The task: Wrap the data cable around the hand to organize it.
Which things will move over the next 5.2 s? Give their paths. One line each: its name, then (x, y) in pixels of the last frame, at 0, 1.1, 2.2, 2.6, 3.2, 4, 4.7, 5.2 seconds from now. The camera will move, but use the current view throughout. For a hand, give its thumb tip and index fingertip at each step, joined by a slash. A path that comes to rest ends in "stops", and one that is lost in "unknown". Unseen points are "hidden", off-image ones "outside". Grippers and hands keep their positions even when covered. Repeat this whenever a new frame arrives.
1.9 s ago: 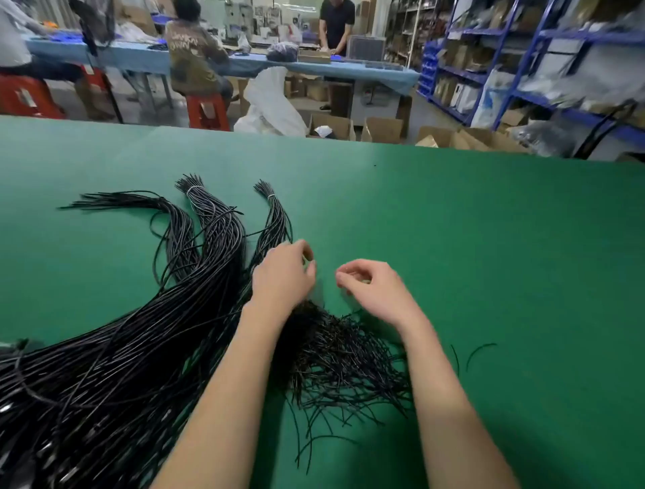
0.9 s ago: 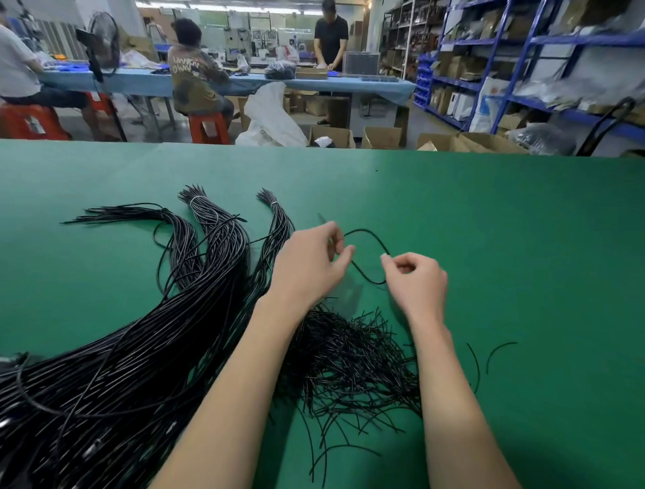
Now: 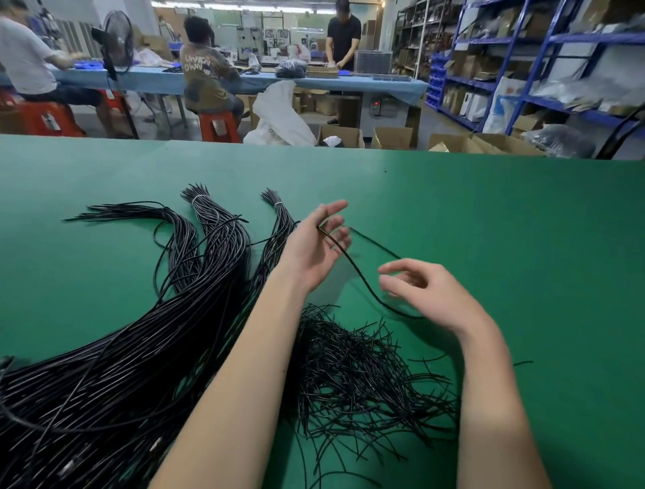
black USB data cable: (388, 305) (356, 301) (329, 254) (330, 265) (325, 250) (338, 257) (357, 286) (368, 270)
left hand: (328, 208)/(349, 206) (339, 194)/(387, 209) (325, 199)/(370, 222) (340, 222)/(369, 260) (325, 208)/(358, 221) (347, 225)/(357, 233) (387, 273)/(392, 280) (374, 256)/(378, 268)
right hand: (380, 279)/(379, 275) (358, 295)/(362, 316) (338, 273)/(353, 288) (349, 245)/(359, 249) (339, 274)/(355, 294) (347, 254)/(347, 253) (340, 241)/(335, 243) (369, 235)/(371, 244)

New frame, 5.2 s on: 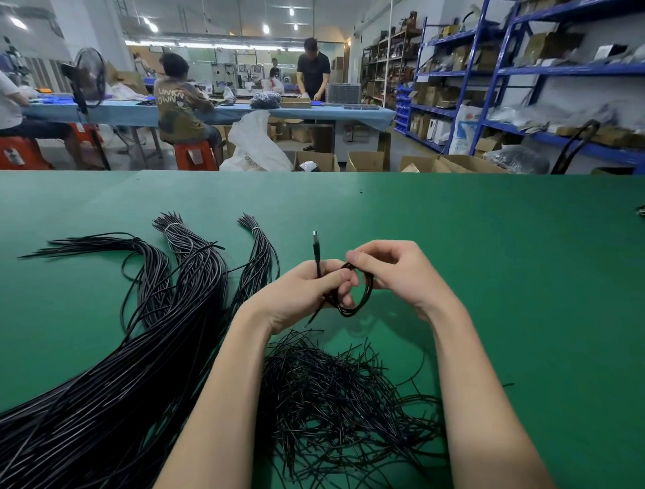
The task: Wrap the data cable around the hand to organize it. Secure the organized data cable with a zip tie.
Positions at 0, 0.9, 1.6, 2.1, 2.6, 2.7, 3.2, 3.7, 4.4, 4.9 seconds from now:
black USB data cable: (348, 289) (351, 290) (356, 278) (353, 280) (333, 270) (328, 266) (327, 260) (353, 257) (360, 259) (363, 266)
left hand: (353, 275)/(358, 286) (363, 265)/(367, 276) (364, 267)/(369, 285) (358, 271)/(353, 272) (338, 269)/(337, 268) (333, 266)/(332, 265) (330, 261)/(328, 259) (349, 264)/(347, 263) (355, 267)/(354, 265) (356, 267)/(364, 271)
right hand: (347, 254)/(349, 262) (348, 247)/(347, 260) (350, 252)/(352, 270) (359, 255)/(361, 262) (342, 300)/(349, 298) (340, 341)/(342, 336) (378, 264)/(377, 268) (358, 268)/(355, 273) (360, 268)/(358, 271) (363, 268)/(364, 272)

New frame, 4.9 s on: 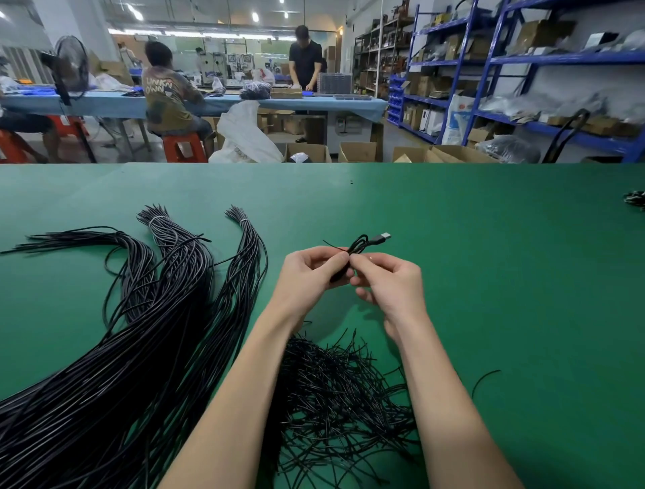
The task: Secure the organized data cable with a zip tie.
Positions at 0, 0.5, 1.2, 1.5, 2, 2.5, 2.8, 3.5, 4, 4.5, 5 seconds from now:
black USB data cable: (350, 256) (346, 259) (347, 246) (352, 244) (353, 248) (355, 258) (365, 280) (349, 261) (343, 259) stops
thin black tie: (343, 251) (346, 257) (351, 243) (354, 243) (356, 244) (360, 253) (362, 276) (350, 259) (354, 258) (365, 254) (351, 254)
left hand: (343, 257)/(350, 261) (341, 256)/(347, 256) (345, 248)/(348, 241) (347, 250)/(352, 242) (347, 250)/(353, 246) (351, 256)/(361, 251) (358, 279)/(369, 275) (349, 262)/(349, 259) (352, 257)/(358, 253) (359, 253)/(369, 248) (348, 256)/(354, 260)
right hand: (350, 258)/(351, 262) (351, 267)/(350, 265) (356, 250)/(356, 245) (355, 250)/(356, 246) (357, 250)/(357, 251) (365, 259)/(360, 257) (373, 284)/(366, 278) (355, 257)/(353, 260) (355, 257)/(358, 260) (369, 253)/(369, 255) (354, 251)/(357, 253)

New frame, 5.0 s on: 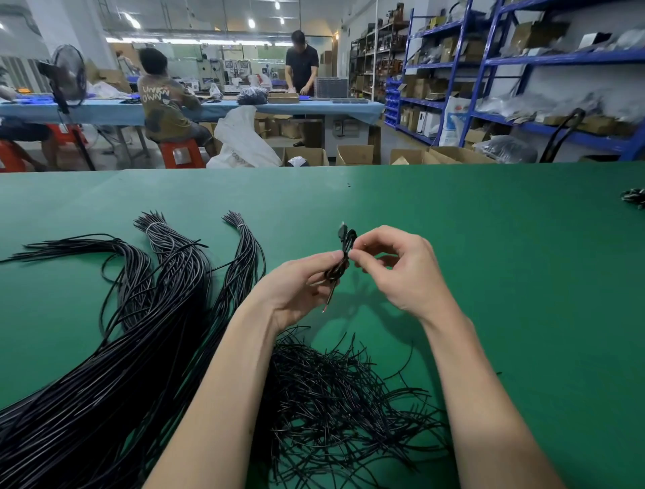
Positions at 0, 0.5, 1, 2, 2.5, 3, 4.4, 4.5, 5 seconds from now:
black USB data cable: (342, 258) (348, 250) (343, 253) (341, 249) (330, 252) (335, 244) (325, 252) (327, 253) (336, 246)
thin black tie: (348, 256) (353, 251) (348, 250) (344, 251) (340, 251) (341, 247) (333, 249) (334, 251) (338, 252)
left hand: (345, 258)/(351, 263) (346, 256)/(346, 247) (343, 252)/(344, 249) (338, 255)/(339, 243) (330, 255)/(333, 248) (337, 248)/(335, 238) (329, 252)/(328, 248) (331, 254)/(330, 250) (334, 250)/(332, 246)
right hand: (351, 254)/(354, 255) (353, 254)/(350, 253) (352, 255)/(351, 249) (349, 255)/(350, 254) (348, 254)/(344, 251) (340, 250)/(341, 253) (337, 254)/(336, 246) (338, 254)/(337, 245) (337, 260)/(335, 262)

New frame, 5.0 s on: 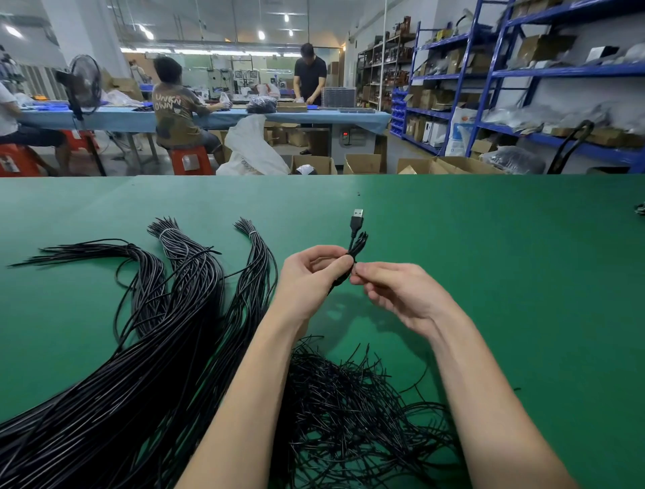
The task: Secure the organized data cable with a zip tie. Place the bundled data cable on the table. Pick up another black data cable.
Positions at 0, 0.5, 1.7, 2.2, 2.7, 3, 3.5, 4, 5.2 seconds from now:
black USB data cable: (352, 256) (342, 252) (378, 260) (378, 262) (381, 280) stops
black USB data cable: hidden hidden hidden hidden hidden hidden (273, 274) (304, 283) (376, 252)
left hand: (350, 260)/(348, 256) (341, 258)/(339, 255) (324, 261)/(327, 259) (328, 262)/(329, 262) (324, 262)/(326, 263) (294, 282)/(292, 281) (270, 302)/(265, 293) (306, 256)/(303, 264) (315, 243)/(310, 243)
right hand: (353, 271)/(351, 272) (347, 271)/(340, 265) (389, 256)/(386, 254) (390, 259)/(388, 257) (346, 285)/(345, 287) (339, 308)/(338, 311) (298, 322)/(303, 324) (292, 291)/(292, 294) (371, 258)/(364, 257)

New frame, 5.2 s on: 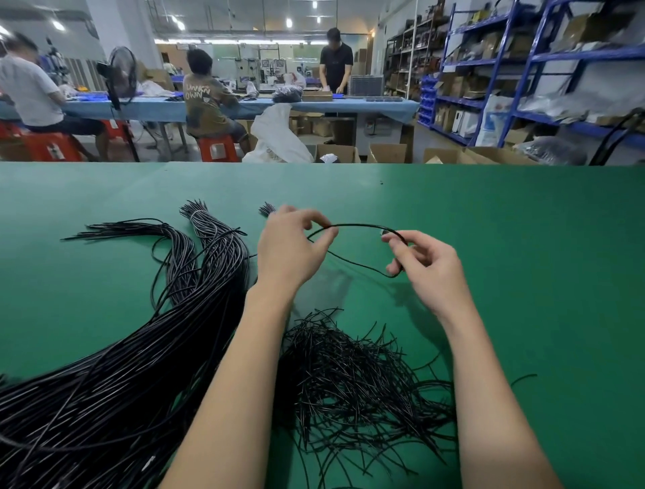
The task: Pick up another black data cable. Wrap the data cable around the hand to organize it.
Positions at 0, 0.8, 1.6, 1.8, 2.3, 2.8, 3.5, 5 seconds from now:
black USB data cable: (395, 234) (359, 275) (346, 287) (336, 259) (335, 255) (347, 270) (333, 259) (355, 265)
left hand: (336, 225)/(331, 224) (321, 214)/(348, 212) (375, 235)/(403, 276) (341, 217)/(370, 226) (329, 202)/(385, 228) (356, 230)/(376, 263) (330, 212)/(373, 232) (378, 248)/(381, 250)
right hand: (390, 240)/(383, 239) (373, 284)/(368, 297) (366, 236)/(381, 250) (356, 227)/(356, 240) (343, 286)/(365, 306) (356, 243)/(360, 251) (349, 290)/(374, 304) (369, 259)/(364, 256)

